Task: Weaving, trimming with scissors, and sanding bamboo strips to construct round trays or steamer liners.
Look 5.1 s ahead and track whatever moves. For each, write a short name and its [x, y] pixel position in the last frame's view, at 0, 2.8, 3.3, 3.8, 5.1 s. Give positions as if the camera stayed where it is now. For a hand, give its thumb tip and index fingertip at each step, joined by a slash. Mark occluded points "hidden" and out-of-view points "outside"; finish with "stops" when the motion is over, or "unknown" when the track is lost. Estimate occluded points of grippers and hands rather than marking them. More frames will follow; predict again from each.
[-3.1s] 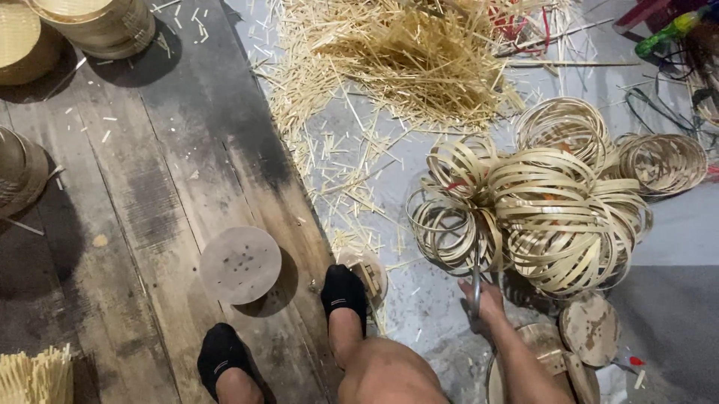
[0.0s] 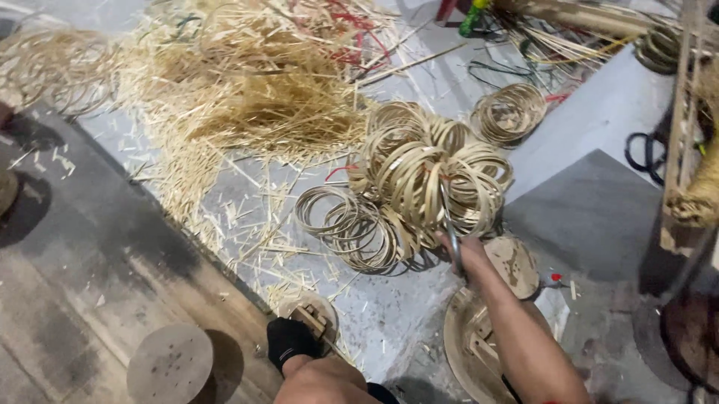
metal scissors: [452, 238] [364, 304] [357, 265] [314, 267] hidden
bundle of bamboo rings: [436, 183] [352, 209] stops
right hand: [441, 233]/[447, 250] [358, 331]/[373, 332] [350, 279]/[364, 286] [324, 292]/[320, 284] unknown

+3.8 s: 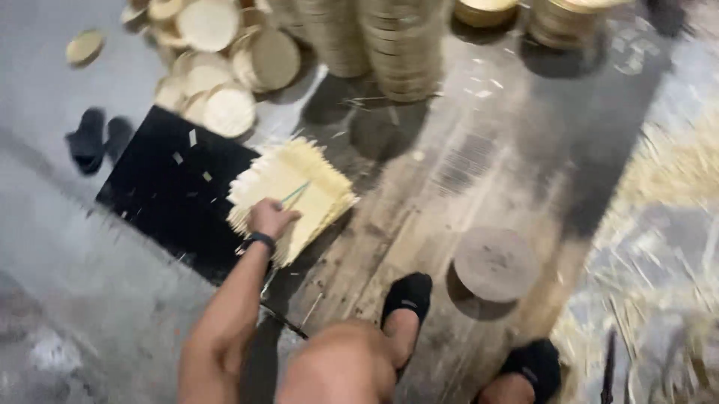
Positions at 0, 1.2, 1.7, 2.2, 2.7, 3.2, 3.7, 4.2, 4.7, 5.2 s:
metal scissors: [609, 376] hidden hidden hidden outside stops
thin green strip: [294, 193] [236, 257] hidden hidden hidden hidden hidden hidden hidden hidden
woven bamboo mat: [292, 196] [292, 196] [292, 196] [280, 211] [304, 201] [495, 273] [500, 273] [509, 272] [500, 272] [493, 271]
left hand: [299, 215]/[281, 211] [206, 265]/[181, 284] [311, 168]/[310, 171] [316, 232]/[286, 201] [303, 175]/[295, 184] [481, 313]/[492, 304] [471, 260]/[461, 248] [519, 293]/[506, 289] [481, 302]/[477, 308] [479, 304]/[478, 309]

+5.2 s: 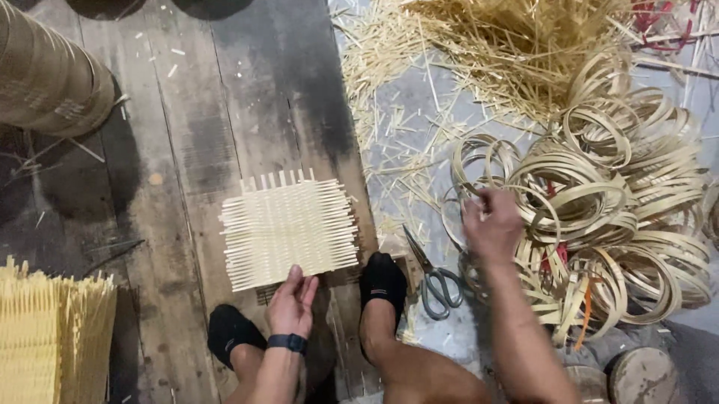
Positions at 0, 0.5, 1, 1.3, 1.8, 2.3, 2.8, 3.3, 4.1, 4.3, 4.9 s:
bamboo rim ring: [466, 219] [441, 206] [395, 299] [390, 348] [338, 224] [310, 230] [291, 235] [294, 230] [299, 236] stops
left hand: [293, 273]/[297, 276] [351, 251]/[345, 240] [331, 221]/[363, 253] [305, 210]/[329, 274] [239, 206]/[267, 219] [243, 191]/[251, 211] [247, 232]/[243, 229] [256, 234]/[246, 230] [260, 244]/[252, 239] [260, 243]/[254, 237] [278, 207]/[280, 203]
right hand: [466, 202]/[473, 195] [486, 195]/[490, 186] [367, 259]/[359, 236] [344, 288]/[331, 281] [419, 162]/[395, 190] [355, 178]/[347, 199] [327, 220]/[334, 213] [328, 218]/[335, 213] [332, 219]/[338, 215] [337, 218]/[343, 212] [304, 281]/[305, 282]

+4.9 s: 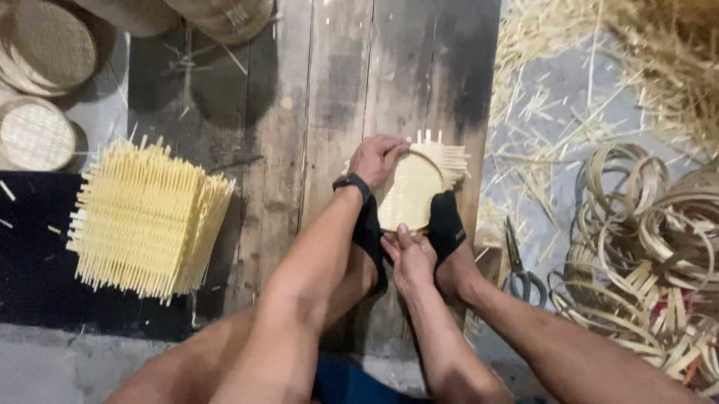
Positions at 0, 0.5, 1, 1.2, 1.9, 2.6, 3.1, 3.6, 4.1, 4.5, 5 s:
metal scissors: [518, 270] [518, 270] [518, 270] [518, 270] [518, 270] [482, 256] [520, 228] [490, 208] [481, 180] [485, 173] [492, 173]
round wooden mold with block handle: hidden hidden hidden hidden hidden [414, 159] [446, 168] [445, 162] [451, 161] stops
woven bamboo mat: [411, 189] [409, 187] [405, 188] [394, 171] [399, 185] [459, 149] [492, 175] [485, 179] [485, 129] [478, 123] [475, 124]
bamboo rim ring: [411, 190] [408, 191] [403, 192] [393, 179] [394, 188] [425, 177] [450, 168] [445, 162] [451, 161] stops
left hand: [405, 151]/[406, 147] [403, 145]/[403, 143] [399, 142]/[397, 142] [393, 145]/[391, 147] [393, 149]/[390, 145] [426, 183]/[407, 147] [455, 194]/[459, 146] [449, 191]/[444, 135] [469, 182]/[440, 133] [463, 180]/[440, 129] [456, 191]/[463, 133]
right hand: [401, 230]/[399, 231] [398, 222]/[392, 235] [396, 223]/[398, 239] [408, 160]/[414, 159] [508, 125]/[501, 127] [486, 283]/[495, 270] [506, 238]/[510, 246] [479, 215]/[482, 236] [489, 198]/[508, 193] [500, 190]/[513, 184] [509, 190]/[519, 182]

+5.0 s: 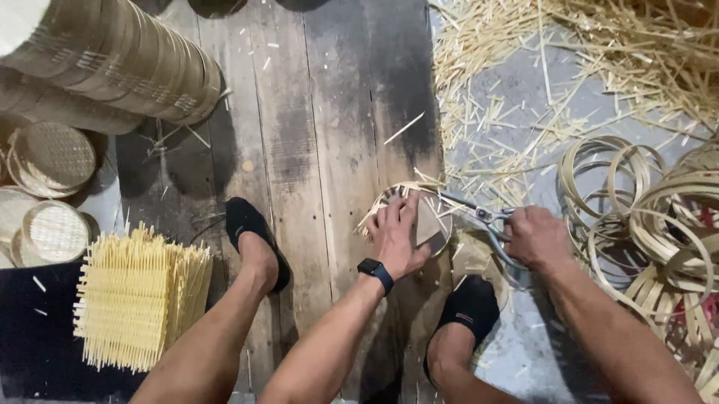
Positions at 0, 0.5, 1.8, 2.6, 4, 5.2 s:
metal scissors: [484, 215] [482, 216] [478, 212] [479, 212] [501, 205] [501, 205]
round wooden mold with block handle: [415, 222] [418, 229] [408, 224] [412, 227] [416, 243] [409, 239]
bamboo rim ring: [415, 222] [418, 229] [407, 222] [411, 227] [416, 243] [408, 242]
left hand: [424, 252]/[414, 192] [410, 254]/[430, 205] [421, 255]/[395, 192] [406, 249]/[413, 199] [417, 200]/[412, 197] [389, 257]/[391, 253]
right hand: [503, 234]/[516, 222] [501, 233]/[518, 218] [496, 225]/[513, 214] [501, 226]/[513, 215] [447, 233]/[450, 232] [445, 261]/[444, 268]

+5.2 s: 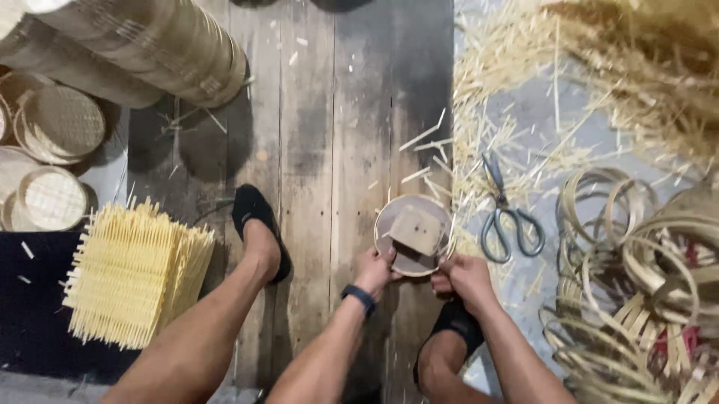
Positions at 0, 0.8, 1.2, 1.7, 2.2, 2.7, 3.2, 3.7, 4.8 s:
round wooden mold with block handle: [413, 233] [424, 229] [418, 236] [506, 242] [464, 276] [459, 285] [409, 261] [406, 246] hidden
woven bamboo mat: hidden [421, 206] [419, 207] [391, 226] [328, 138] [297, 103] stops
bamboo rim ring: [413, 236] [418, 227] [416, 237] [387, 226] [328, 138] [297, 103] stops
woven bamboo mat: [129, 275] [129, 275] [129, 275] [129, 275] [129, 275] [129, 275] [120, 281] [73, 198] [400, 251]
left hand: [392, 248]/[394, 245] [402, 210]/[404, 207] [399, 206]/[396, 226] [391, 206]/[375, 191] [337, 186]/[343, 170] [282, 164]/[277, 135] [156, 304]/[130, 298] [42, 264]/[44, 271] [367, 253]/[357, 224]
right hand: [447, 257]/[444, 264] [416, 246]/[437, 232] [411, 252]/[428, 235] [532, 253]/[533, 254] [488, 281]/[476, 266] [490, 301]/[485, 284] [440, 262]/[430, 259] [442, 249]/[442, 248] [439, 250]/[444, 238]

